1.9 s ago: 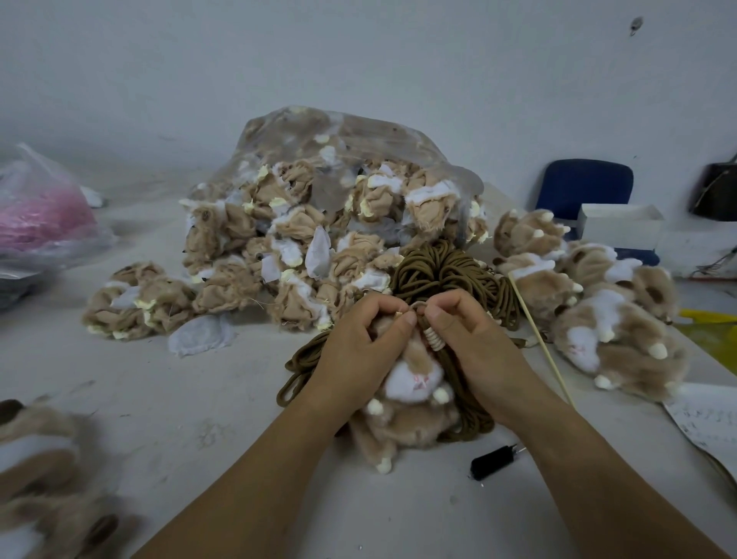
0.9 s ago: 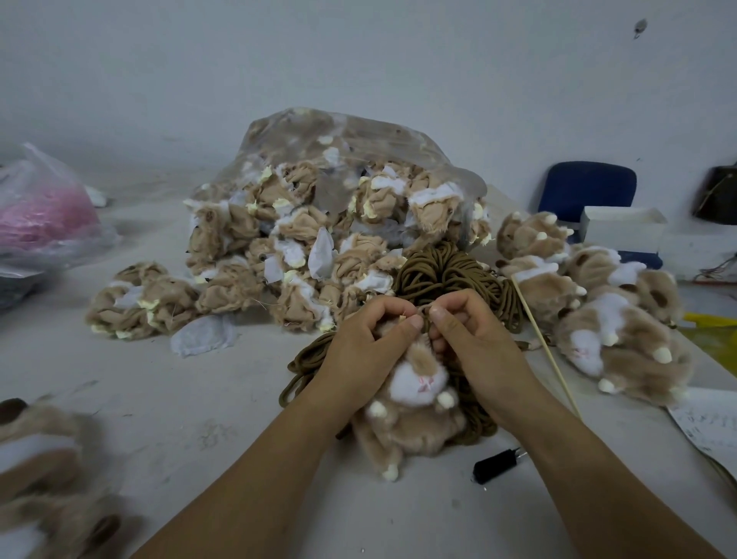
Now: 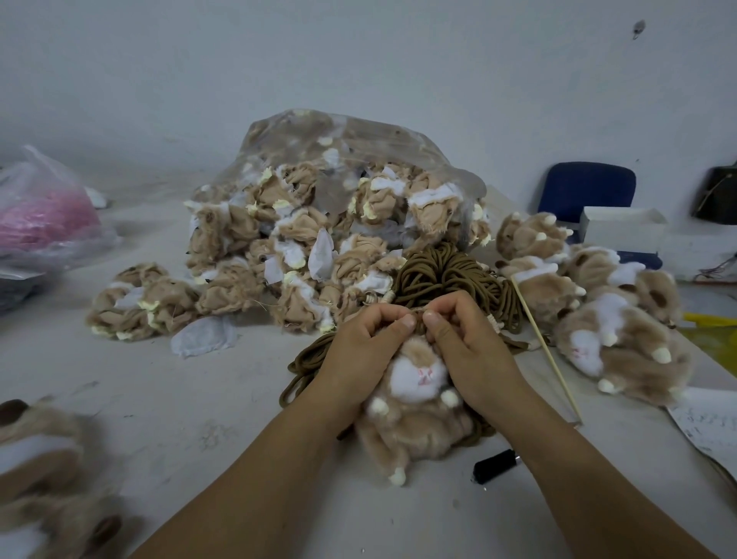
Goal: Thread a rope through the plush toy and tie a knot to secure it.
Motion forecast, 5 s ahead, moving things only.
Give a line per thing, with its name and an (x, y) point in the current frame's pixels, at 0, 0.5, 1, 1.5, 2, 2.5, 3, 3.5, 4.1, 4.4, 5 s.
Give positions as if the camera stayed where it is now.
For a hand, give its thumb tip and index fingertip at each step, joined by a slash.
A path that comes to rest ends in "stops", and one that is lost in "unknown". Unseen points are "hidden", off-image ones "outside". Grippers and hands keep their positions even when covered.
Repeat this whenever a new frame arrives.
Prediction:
tan and white plush hamster: (415, 406) (415, 403) (418, 406) (418, 410) (414, 414) (412, 414) (406, 409) (405, 414) stops
brown rope lanyard with ring and white binding: (472, 417) (468, 410) (441, 349) (474, 425) (439, 336) (431, 336) (430, 329) (462, 419) (457, 418) (453, 404) (453, 406)
left hand: (411, 314)/(419, 317) (417, 318)/(429, 313) (414, 317)/(426, 312) (415, 313)/(421, 315) (413, 313)/(420, 320) (411, 311)/(421, 326) (405, 298)/(413, 318) (410, 305)/(418, 319) (417, 310)/(421, 323) (414, 316)/(422, 326) (408, 308)/(416, 318)
right hand: (425, 314)/(422, 321) (427, 304)/(399, 307) (440, 307)/(412, 306) (428, 306)/(408, 324) (410, 331)/(413, 299) (402, 333)/(427, 335) (412, 323)/(403, 291) (410, 325)/(404, 306) (411, 328)/(403, 302) (414, 326)/(407, 322) (411, 326)/(403, 290)

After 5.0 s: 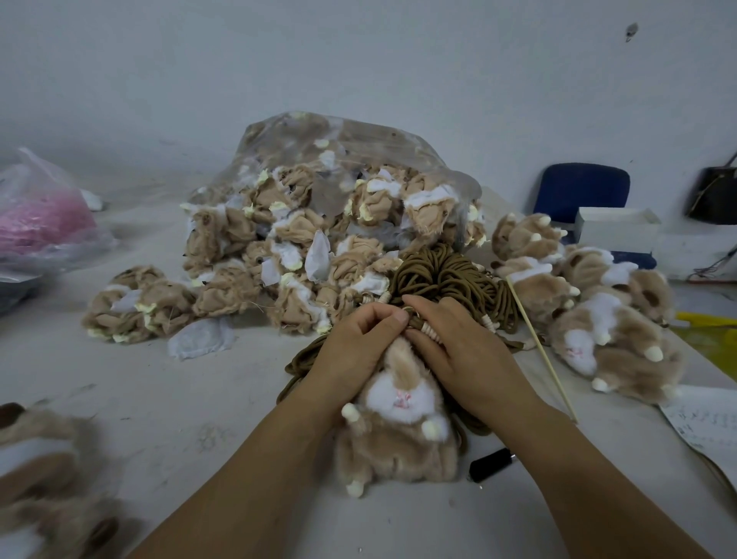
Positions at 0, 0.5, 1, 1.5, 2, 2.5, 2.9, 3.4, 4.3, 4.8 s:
tan and white plush hamster: (400, 420) (399, 418) (397, 416) (403, 417) (402, 418) (403, 419) (401, 424) (396, 427) (389, 434) (393, 433)
brown rope lanyard with ring and white binding: (449, 406) (449, 408) (449, 407) (454, 414) (455, 413) (455, 413) (453, 410) (449, 400) (446, 388) (448, 379)
left hand: (404, 309)/(412, 319) (399, 314)/(401, 325) (400, 308)/(406, 319) (402, 309)/(409, 329) (407, 309)/(413, 327) (404, 305)/(410, 321) (408, 314)/(409, 330) (410, 317)/(420, 321) (408, 314)/(421, 303) (414, 318)/(428, 307)
right hand: (407, 327)/(399, 291) (414, 323)/(402, 303) (416, 321)/(405, 304) (403, 330)/(409, 314) (403, 331)/(407, 318) (404, 333)/(403, 312) (408, 346)/(410, 330) (410, 334)/(408, 317) (416, 319)/(402, 291) (424, 304)/(413, 319)

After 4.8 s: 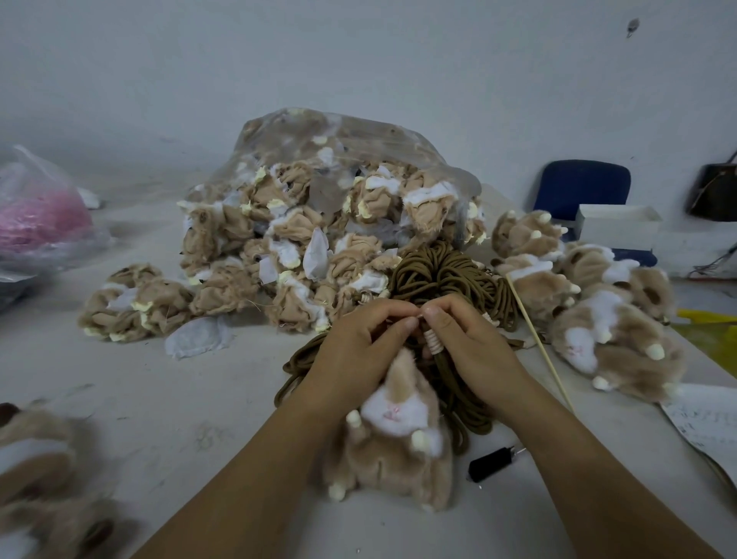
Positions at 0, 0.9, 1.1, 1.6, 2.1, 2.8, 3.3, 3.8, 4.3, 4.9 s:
brown rope lanyard with ring and white binding: (448, 380) (454, 378) (452, 380) (447, 375) (449, 376) (455, 380) (455, 385) (456, 397) (455, 390) (457, 383)
left hand: (413, 318)/(428, 307) (416, 321)/(426, 312) (418, 322)/(423, 314) (414, 326)/(409, 307) (415, 327)/(425, 304) (421, 324)/(422, 321) (419, 328)/(428, 324) (416, 325)/(425, 320) (412, 320)/(425, 313) (416, 315)/(429, 307)
right hand: (424, 304)/(413, 319) (427, 312)/(414, 315) (423, 317)/(409, 311) (425, 317)/(404, 305) (422, 313)/(419, 310) (430, 306)/(422, 324) (433, 317)/(423, 350) (430, 321)/(427, 347) (432, 311)/(421, 342) (430, 306)/(422, 340)

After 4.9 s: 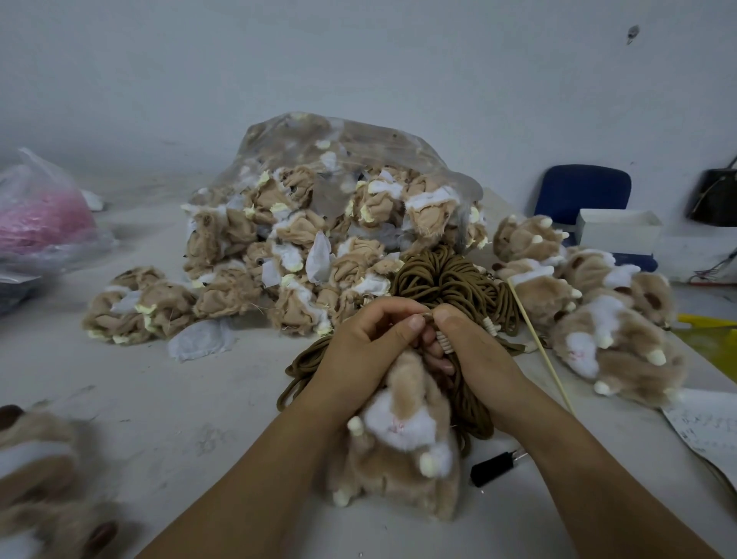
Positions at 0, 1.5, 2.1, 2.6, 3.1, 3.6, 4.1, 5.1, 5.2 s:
tan and white plush hamster: (398, 440) (394, 442) (395, 442) (393, 441) (392, 441) (392, 441) (391, 441) (429, 409) (431, 411)
brown rope lanyard with ring and white binding: (458, 386) (448, 398) (448, 390) (444, 388) (442, 387) (443, 388) (443, 389) (361, 400) (363, 400)
left hand: (419, 318)/(431, 310) (415, 323)/(418, 328) (414, 326)/(415, 329) (412, 328)/(413, 328) (408, 324)/(423, 285) (407, 328)/(424, 334) (402, 316)/(421, 313) (383, 306)/(399, 289) (389, 310)/(410, 293)
right hand: (432, 309)/(424, 343) (421, 324)/(418, 339) (426, 316)/(415, 316) (422, 321)/(413, 310) (417, 329)/(408, 325) (417, 326)/(408, 325) (413, 326)/(409, 314) (418, 333)/(399, 333) (414, 339)/(399, 340)

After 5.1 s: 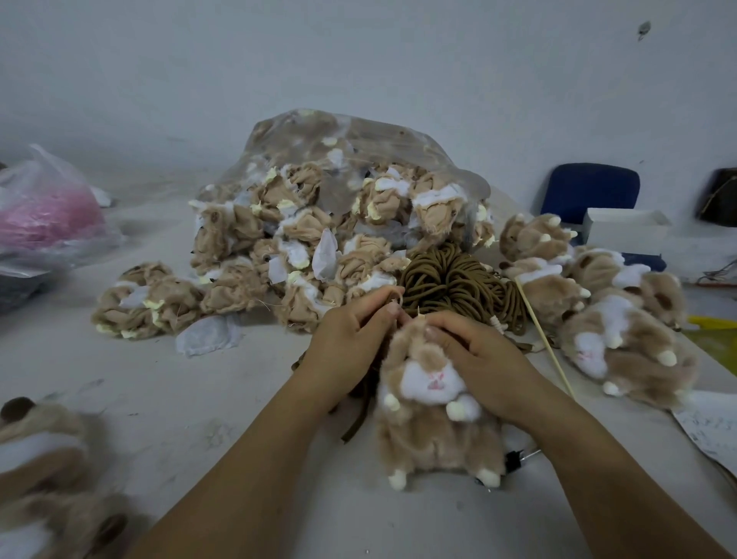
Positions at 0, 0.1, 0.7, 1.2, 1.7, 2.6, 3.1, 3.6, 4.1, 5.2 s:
tan and white plush hamster: (435, 406) (437, 407) (437, 411) (438, 404) (433, 413) (438, 414) (442, 420) (446, 424) (445, 424) (456, 390)
brown rope lanyard with ring and white binding: (367, 395) (369, 396) (364, 410) (366, 402) (363, 414) (361, 421) (357, 429) (356, 431) (357, 428) (366, 397)
left hand: (390, 302)/(407, 286) (396, 306)/(417, 290) (410, 324)/(425, 303) (405, 317)/(423, 301) (413, 316)/(430, 301) (417, 326)/(427, 304) (416, 333)/(424, 314) (418, 334)/(426, 314) (425, 328)/(425, 319) (391, 299)/(404, 290)
right hand: (425, 330)/(406, 330) (421, 335)/(406, 337) (421, 337)/(420, 351) (428, 330)/(421, 339) (421, 313)/(419, 322) (430, 315)/(431, 332) (431, 317)/(431, 330) (431, 318)/(433, 334) (432, 312)/(425, 324) (454, 327)/(436, 321)

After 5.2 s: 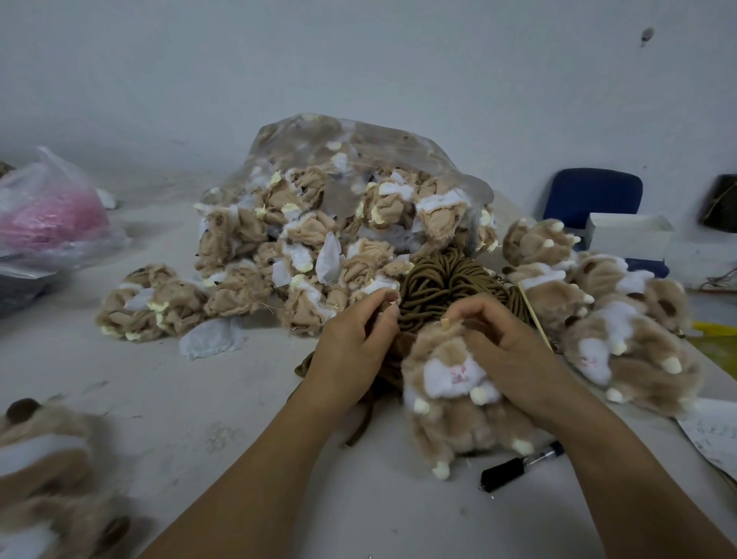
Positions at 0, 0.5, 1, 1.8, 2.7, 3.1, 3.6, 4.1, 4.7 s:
tan and white plush hamster: (461, 398) (462, 412) (471, 410) (477, 415) (470, 417) (468, 419) (468, 421) (470, 421) (479, 413)
brown rope lanyard with ring and white binding: (370, 403) (367, 419) (370, 420) (369, 427) stops
left hand: (395, 305)/(409, 296) (418, 325)/(426, 316) (423, 326)/(431, 319) (429, 334)/(442, 319) (424, 326)/(434, 326) (423, 327)/(431, 316) (422, 330)/(431, 321) (427, 332)/(437, 325) (427, 337)/(438, 332)
right hand: (459, 333)/(441, 328) (439, 340)/(421, 335) (452, 334)/(432, 332) (453, 333)/(435, 344) (443, 329)/(438, 329) (437, 345)/(439, 346) (433, 344)/(431, 347) (441, 341)/(437, 343) (454, 329)/(449, 332)

